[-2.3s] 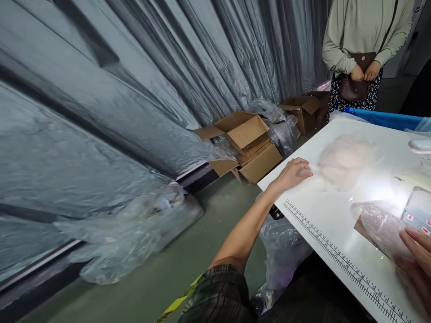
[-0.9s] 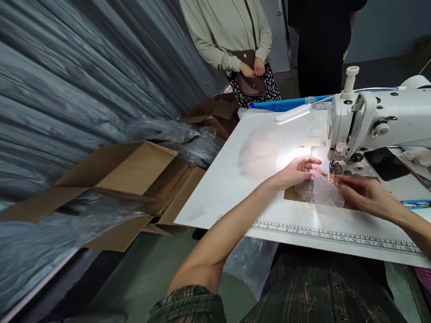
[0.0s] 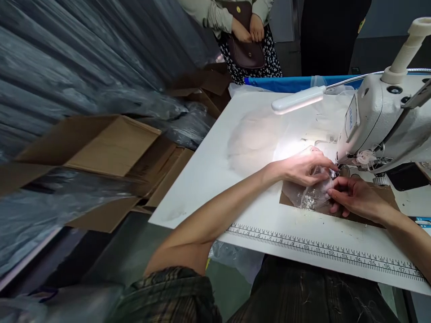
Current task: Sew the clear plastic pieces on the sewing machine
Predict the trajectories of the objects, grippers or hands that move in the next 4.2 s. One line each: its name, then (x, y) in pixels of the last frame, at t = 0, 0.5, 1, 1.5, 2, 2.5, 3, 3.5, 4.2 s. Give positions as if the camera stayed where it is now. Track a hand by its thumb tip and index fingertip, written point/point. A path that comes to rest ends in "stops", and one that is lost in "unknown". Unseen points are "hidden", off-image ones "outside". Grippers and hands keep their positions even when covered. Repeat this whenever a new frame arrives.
translucent pale pink plastic piece: (314, 187) (316, 190) (324, 192) (323, 195) (322, 192) (324, 197) (327, 197) (321, 193) (330, 197)
left hand: (324, 177)/(336, 176) (320, 168)/(326, 166) (335, 199)/(334, 202) (334, 194)/(328, 190) (333, 197)/(331, 183) (332, 198)/(332, 198) (328, 199)/(337, 196) (321, 196)/(309, 198) (341, 204)/(336, 204)
right hand: (321, 193)/(327, 196) (344, 205)/(346, 200) (347, 194)/(339, 186) (337, 198)/(334, 191) (338, 197)/(337, 201) (339, 195)/(342, 200) (350, 210)/(352, 211) (359, 200)/(359, 206) (353, 223)/(346, 203)

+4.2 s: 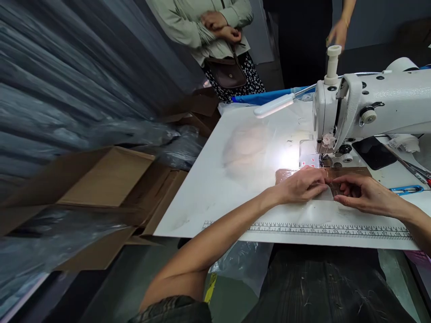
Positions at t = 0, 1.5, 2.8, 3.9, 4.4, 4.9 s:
left hand: (325, 187)/(322, 188) (321, 179)/(314, 181) (309, 174)/(311, 168) (310, 186)/(311, 188) stops
right hand: (333, 197)/(329, 186) (340, 263)/(351, 270) (351, 247)/(355, 257) (326, 179)/(314, 178) stops

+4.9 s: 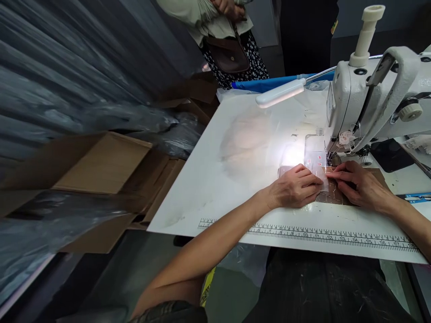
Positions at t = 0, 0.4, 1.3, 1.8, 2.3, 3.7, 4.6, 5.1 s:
translucent pale pink plastic piece: (319, 181) (318, 182) (318, 183) (318, 183) (319, 179) (320, 175) (321, 171) (321, 169)
left hand: (319, 190)/(318, 191) (319, 189)/(320, 190) (318, 189)/(314, 178) (321, 194)/(319, 172) (324, 180)/(321, 166) (324, 173)/(322, 162) (318, 184)/(320, 183) (318, 190)/(322, 185)
right hand: (337, 181)/(323, 175) (338, 186)/(323, 185) (336, 190)/(322, 188) (337, 189)/(322, 188) (337, 185)/(322, 182) (338, 180)/(324, 176) stops

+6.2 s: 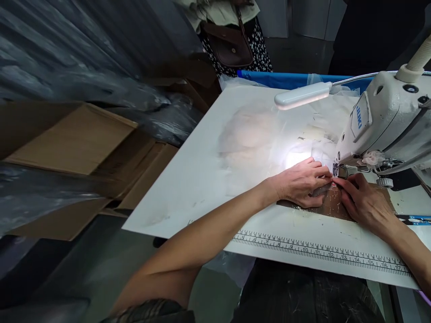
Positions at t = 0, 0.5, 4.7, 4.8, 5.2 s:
translucent pale pink plastic piece: (325, 170) (324, 166) (329, 200) (330, 201) (347, 262)
left hand: (322, 195)/(327, 187) (326, 193)/(324, 180) (316, 186)/(313, 186) (317, 186)/(316, 185) (350, 249)/(356, 250)

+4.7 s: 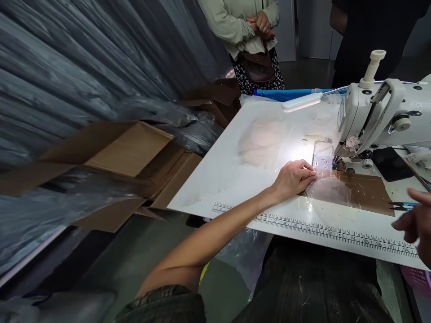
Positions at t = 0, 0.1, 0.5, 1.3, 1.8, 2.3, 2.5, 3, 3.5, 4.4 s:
translucent pale pink plastic piece: (327, 188) (327, 189) (336, 226) (320, 192) (319, 177) (318, 177) (322, 183) stops
left hand: (315, 176)/(313, 177) (316, 175)/(315, 176) (335, 211)/(341, 214) (298, 175)/(325, 179) (307, 145)/(311, 149) (330, 141)/(327, 144) (327, 165)/(319, 169) (328, 175)/(325, 168) (327, 182)/(326, 182) (324, 180)/(320, 185)

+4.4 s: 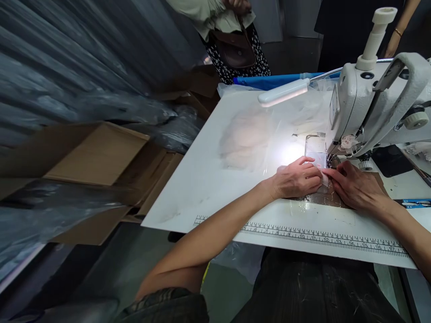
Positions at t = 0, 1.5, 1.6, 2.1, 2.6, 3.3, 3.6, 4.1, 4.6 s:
left hand: (319, 181)/(314, 185) (319, 183)/(314, 186) (319, 182)/(314, 185) (316, 174)/(316, 174) (320, 180)/(322, 172) (320, 172)/(323, 167) (321, 173)/(322, 167) stops
right hand: (333, 180)/(322, 171) (339, 189)/(323, 182) (336, 191)/(322, 184) (338, 190)/(322, 185) (335, 190)/(323, 184) (335, 186)/(324, 177) stops

